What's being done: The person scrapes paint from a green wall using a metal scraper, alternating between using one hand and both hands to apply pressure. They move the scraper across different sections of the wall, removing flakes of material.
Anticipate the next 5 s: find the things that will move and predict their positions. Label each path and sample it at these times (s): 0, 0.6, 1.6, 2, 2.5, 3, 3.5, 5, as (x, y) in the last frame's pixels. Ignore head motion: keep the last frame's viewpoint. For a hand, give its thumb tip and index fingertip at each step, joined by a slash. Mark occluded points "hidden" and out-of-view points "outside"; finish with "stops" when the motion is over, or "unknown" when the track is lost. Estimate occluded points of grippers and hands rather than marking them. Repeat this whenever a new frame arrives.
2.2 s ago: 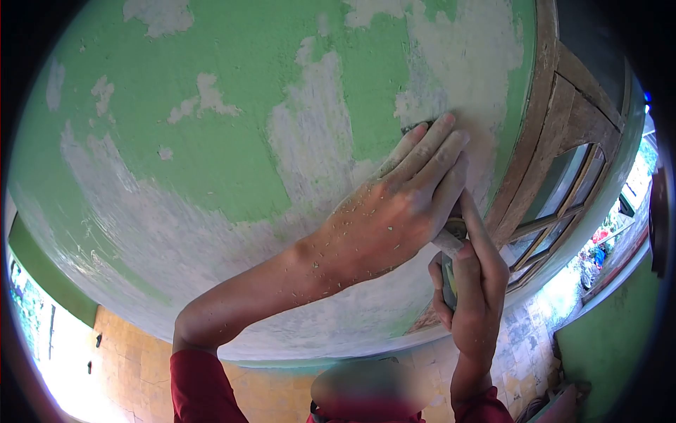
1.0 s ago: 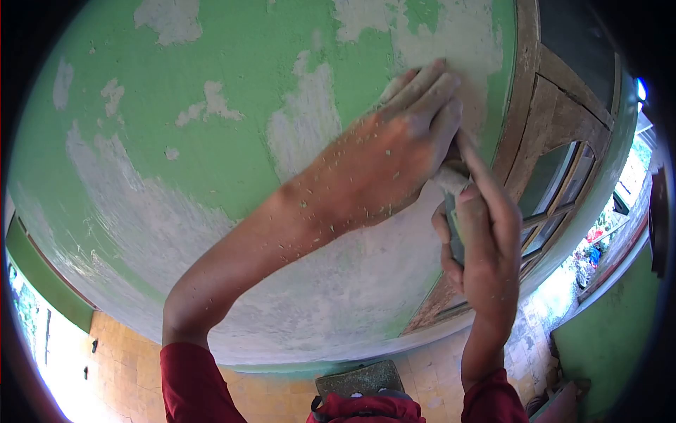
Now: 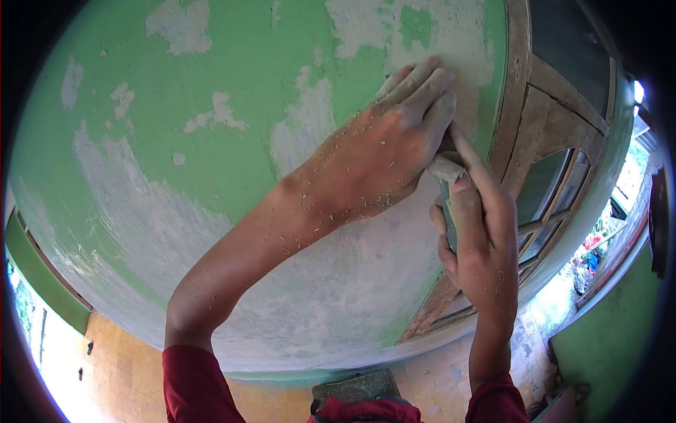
metal scraper with green handle: (445, 153) (439, 190) (423, 236) (422, 221) (421, 224) (423, 220) (425, 216) (442, 367)
small grey sandpaper roll: (446, 169) (435, 207) (422, 260) (424, 241) (421, 241) (427, 237) (426, 235) hidden
left hand: (417, 133)/(439, 93) (411, 165)/(447, 126) (412, 219)/(422, 186) (415, 198)/(423, 165) (412, 201)/(429, 165) (415, 198)/(423, 161) (415, 195)/(425, 158) (299, 402)/(297, 394)
right hand: (461, 168)/(446, 124) (444, 215)/(438, 165) (428, 268)/(428, 216) (420, 256)/(422, 204) (420, 259)/(424, 207) (429, 247)/(430, 201) (427, 248)/(427, 200) (438, 378)/(442, 372)

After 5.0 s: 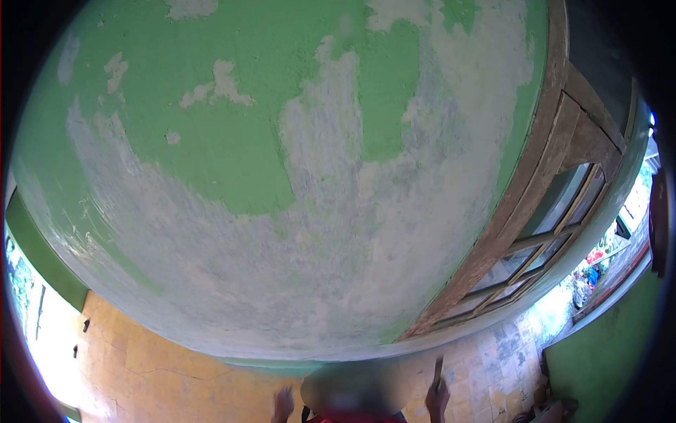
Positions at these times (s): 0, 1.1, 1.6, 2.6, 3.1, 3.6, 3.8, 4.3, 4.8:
metal scraper with green handle: (438, 371) (450, 246) (443, 221) (442, 220) (447, 215) (446, 213) (441, 226) (443, 212) (446, 214)
small grey sandpaper roll: hidden (439, 318) (432, 259) (433, 255) (439, 240) (436, 236) (430, 251) (434, 233) (434, 234)
left hand: (290, 394)/(290, 386) (447, 304)/(470, 252) (439, 212)/(449, 192) (440, 219)/(456, 187) (421, 218)/(465, 181) (414, 213)/(465, 181) (411, 221)/(458, 194) (416, 207)/(459, 177) (415, 203)/(456, 180)
right hand: (434, 383)/(438, 377) (443, 296)/(451, 244) (455, 269)/(447, 209) (442, 260)/(448, 204) (452, 253)/(451, 196) (446, 259)/(453, 198) (446, 267)/(450, 205) (449, 251)/(451, 187) (449, 252)/(451, 183)

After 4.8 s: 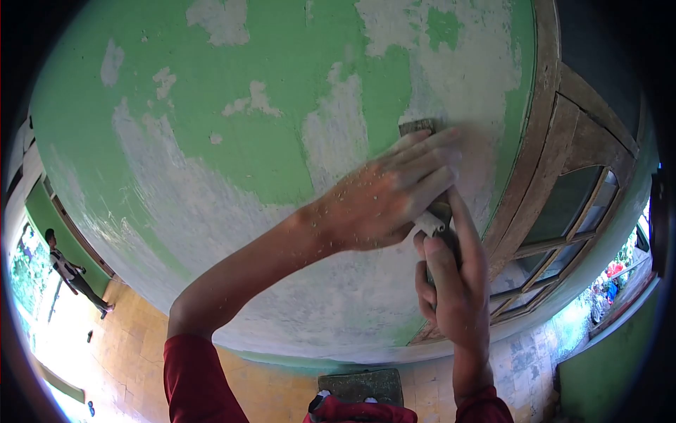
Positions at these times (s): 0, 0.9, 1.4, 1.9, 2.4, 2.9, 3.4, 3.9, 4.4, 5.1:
metal scraper with green handle: (437, 205) (445, 182) (447, 169) (451, 184) (450, 198) (453, 219) (455, 236) (429, 230) (427, 237) (429, 227)
small grey sandpaper roll: (429, 223) (440, 198) (448, 179) (446, 201) (447, 213) (412, 270) (380, 314) (425, 252) (422, 260) (432, 246)
left hand: (414, 198)/(447, 177) (429, 173)/(457, 150) (432, 159)/(462, 142) (430, 157)/(460, 141) (434, 189)/(471, 158) (306, 409)/(302, 417) (399, 280)/(401, 260) (417, 217)/(443, 186) (414, 213)/(430, 180) (418, 206)/(431, 169)
right hand: (436, 235)/(443, 179) (443, 221)/(450, 165) (446, 210)/(455, 154) (448, 211)/(457, 153) (447, 238)/(459, 180) (445, 410)/(441, 408) (442, 284)/(447, 238) (416, 262)/(452, 211) (425, 265)/(435, 220) (439, 254)/(434, 215)

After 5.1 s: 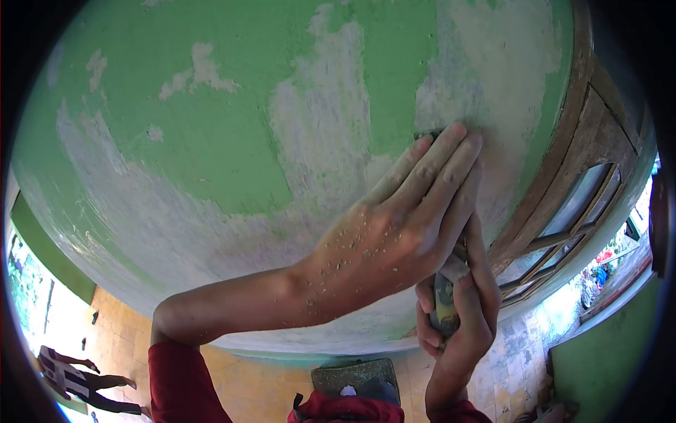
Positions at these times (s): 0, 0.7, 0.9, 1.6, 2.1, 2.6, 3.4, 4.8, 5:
metal scraper with green handle: (448, 241) (447, 253) (449, 243) (444, 240) (444, 240) (442, 244) (448, 230) (398, 330) (420, 307)
small grey sandpaper roll: (453, 268) (449, 275) (452, 270) (448, 261) (448, 262) (448, 262) (455, 250) (321, 351) (354, 359)
left hand: (434, 213)/(454, 165) (441, 221)/(459, 169) (442, 218)/(460, 166) (436, 213)/(461, 168) (433, 210)/(455, 166) (438, 208)/(453, 162) (445, 197)/(465, 143) (330, 334)/(339, 329) (365, 330)/(372, 309)
right hand: (462, 278)/(450, 221) (466, 274)/(453, 220) (463, 279)/(449, 223) (456, 279)/(445, 224) (461, 274)/(447, 217) (458, 274)/(447, 218) (467, 266)/(453, 205) (403, 348)/(401, 325) (414, 328)/(421, 296)

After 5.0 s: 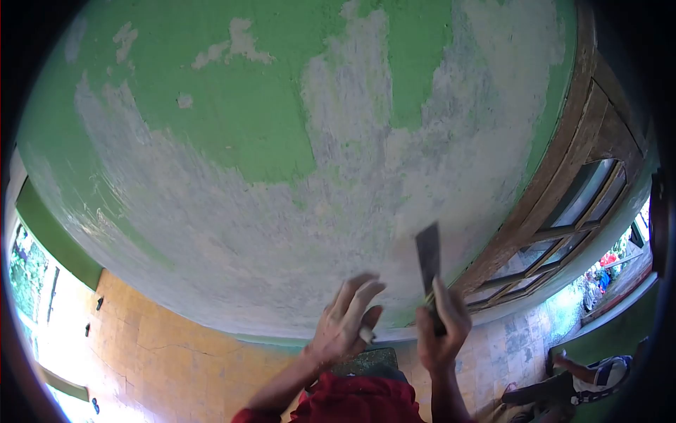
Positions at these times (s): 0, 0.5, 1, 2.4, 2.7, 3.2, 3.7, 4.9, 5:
metal scraper with green handle: (431, 283) (443, 227) (442, 223) (451, 225) (452, 219) (454, 221) (444, 229) (445, 234) (446, 225)
small grey sandpaper roll: (365, 334) (430, 253) (431, 256) (450, 254) (450, 247) (455, 247) (442, 256) (443, 257) (447, 248)
left hand: (377, 306)/(385, 284) (433, 213)/(463, 180) (439, 208)/(438, 197) (451, 208)/(448, 193) (451, 203)/(445, 191) (449, 204)/(447, 186) (442, 214)/(442, 193) (444, 212)/(444, 190) (445, 211)/(444, 187)
right hand: (425, 305)/(432, 273) (438, 268)/(452, 203) (457, 255)/(446, 208) (466, 261)/(453, 205) (462, 255)/(450, 199) (468, 252)/(453, 199) (460, 259)/(448, 207) (457, 260)/(451, 206) (457, 253)/(451, 201)

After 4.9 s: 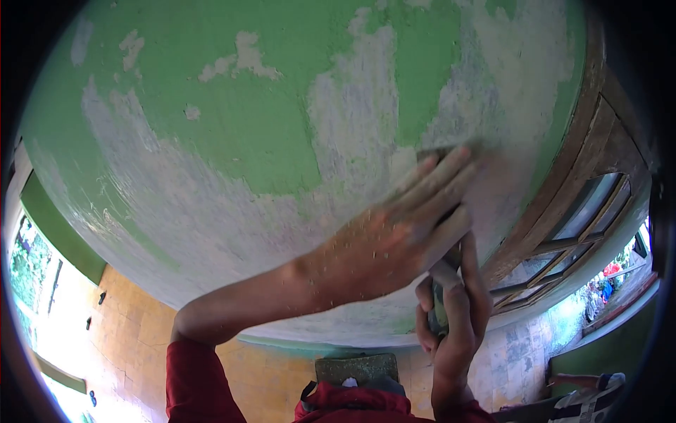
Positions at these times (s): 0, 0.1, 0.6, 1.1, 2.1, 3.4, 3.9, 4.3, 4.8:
metal scraper with green handle: (446, 251) (448, 242) (445, 244) (447, 239) (400, 244) (396, 244) (394, 240) (399, 245) (401, 245)
small grey sandpaper roll: (443, 273) (448, 264) (445, 270) (442, 267) (378, 301) (379, 283) (377, 278) (385, 278) (388, 276)
left hand: (446, 229)/(447, 207) (447, 227)/(447, 204) (444, 226)/(444, 207) (441, 245)/(450, 211) (371, 257)/(396, 216) (397, 212)/(423, 180) (390, 209)/(418, 178) (394, 215)/(424, 181) (395, 217)/(426, 179)
right hand: (457, 276)/(453, 222) (457, 270)/(454, 217) (452, 276)/(451, 220) (449, 273)/(453, 220) (398, 285)/(407, 235) (410, 285)/(410, 224) (409, 285)/(407, 227) (419, 282)/(412, 228) (419, 282)/(410, 224)

